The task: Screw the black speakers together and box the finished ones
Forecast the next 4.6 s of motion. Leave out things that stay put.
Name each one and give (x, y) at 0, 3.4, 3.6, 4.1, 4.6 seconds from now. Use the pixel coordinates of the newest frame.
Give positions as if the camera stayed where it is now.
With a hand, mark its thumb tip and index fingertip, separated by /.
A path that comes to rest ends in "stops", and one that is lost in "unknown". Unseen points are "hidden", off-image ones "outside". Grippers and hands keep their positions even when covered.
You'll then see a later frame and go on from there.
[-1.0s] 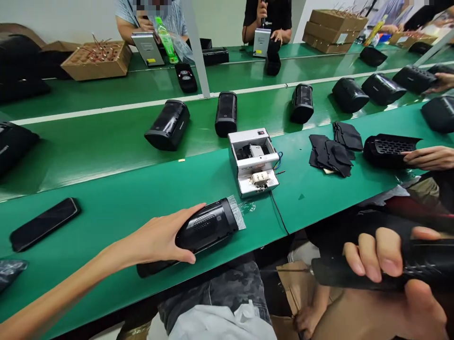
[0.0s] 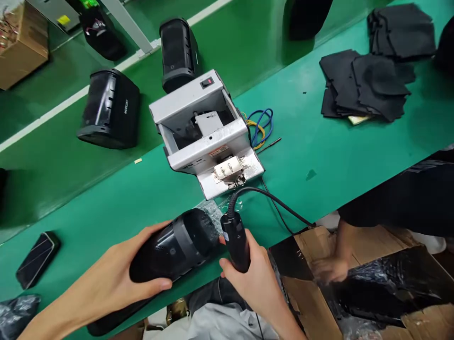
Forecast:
black cylindrical speaker: (167, 262) (140, 277) (180, 250) (177, 250) (176, 251)
black corded electric screwdriver: hidden (237, 253) (218, 269) hidden hidden
left hand: (164, 271)/(172, 225) outside/(102, 282) (205, 268)/(188, 225) (202, 254)/(193, 220) (208, 260)/(191, 223)

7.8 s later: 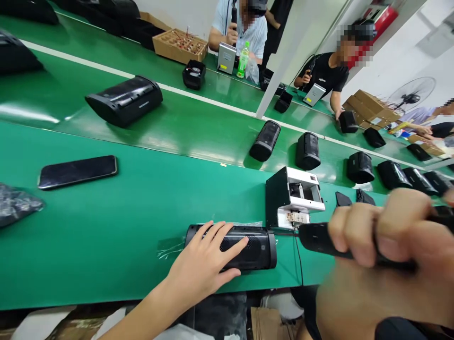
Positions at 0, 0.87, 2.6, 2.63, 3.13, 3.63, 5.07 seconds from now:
black corded electric screwdriver: (379, 246) (331, 227) outside outside (426, 226) hidden hidden
left hand: (239, 267)/(245, 239) (241, 271)/(247, 242) (238, 258)/(244, 239) (237, 256)/(243, 239) (212, 245)/(206, 218) (203, 249)/(198, 222) (203, 244)/(194, 218)
right hand: (370, 211)/(439, 205) (319, 213)/(366, 197) outside outside (370, 210)/(396, 211) (264, 207)/(299, 180) unknown

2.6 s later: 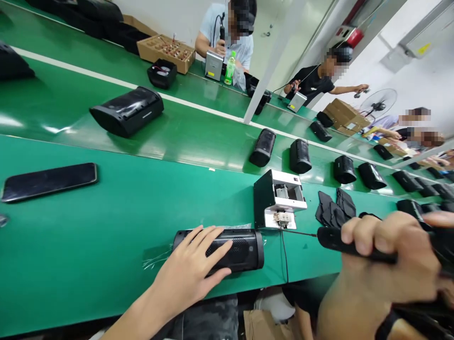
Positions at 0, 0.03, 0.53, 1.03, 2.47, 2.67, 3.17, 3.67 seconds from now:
black corded electric screwdriver: (390, 246) (398, 241) (375, 216) (268, 219) hidden (421, 235) (380, 226) hidden
left hand: (225, 262)/(231, 242) (224, 259)/(230, 242) (200, 251)/(192, 223) (190, 256)/(185, 228) (190, 251)/(180, 225) (190, 250)/(181, 225) (187, 255)/(180, 226) (191, 260)/(182, 227)
right hand: (385, 222)/(414, 222) (392, 219)/(422, 220) (335, 205)/(355, 205) (235, 206)/(256, 183) unknown

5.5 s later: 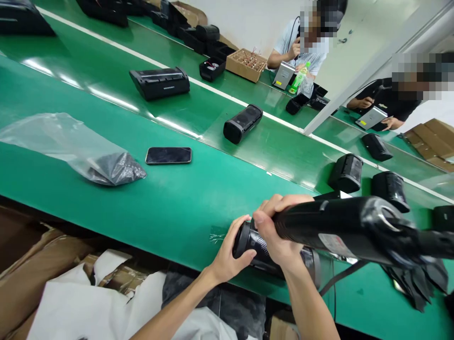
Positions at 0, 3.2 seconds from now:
black cylindrical speaker: (273, 255) (264, 242)
black corded electric screwdriver: (340, 227) outside
left hand: (254, 250)/(248, 218) (278, 260)/(298, 242)
right hand: (252, 210)/(266, 212) outside

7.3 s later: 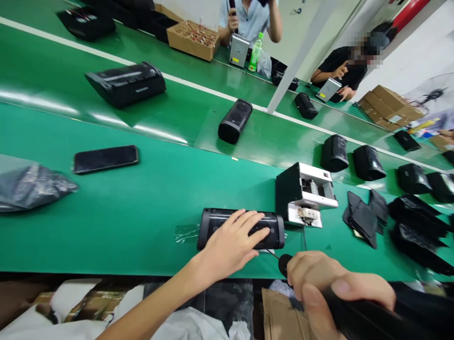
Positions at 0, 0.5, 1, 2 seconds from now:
black cylindrical speaker: (241, 230) (252, 236) (246, 231) (245, 230)
left hand: (258, 252)/(269, 232) (263, 250)/(270, 236) (249, 236)/(258, 224) (210, 217)/(217, 206)

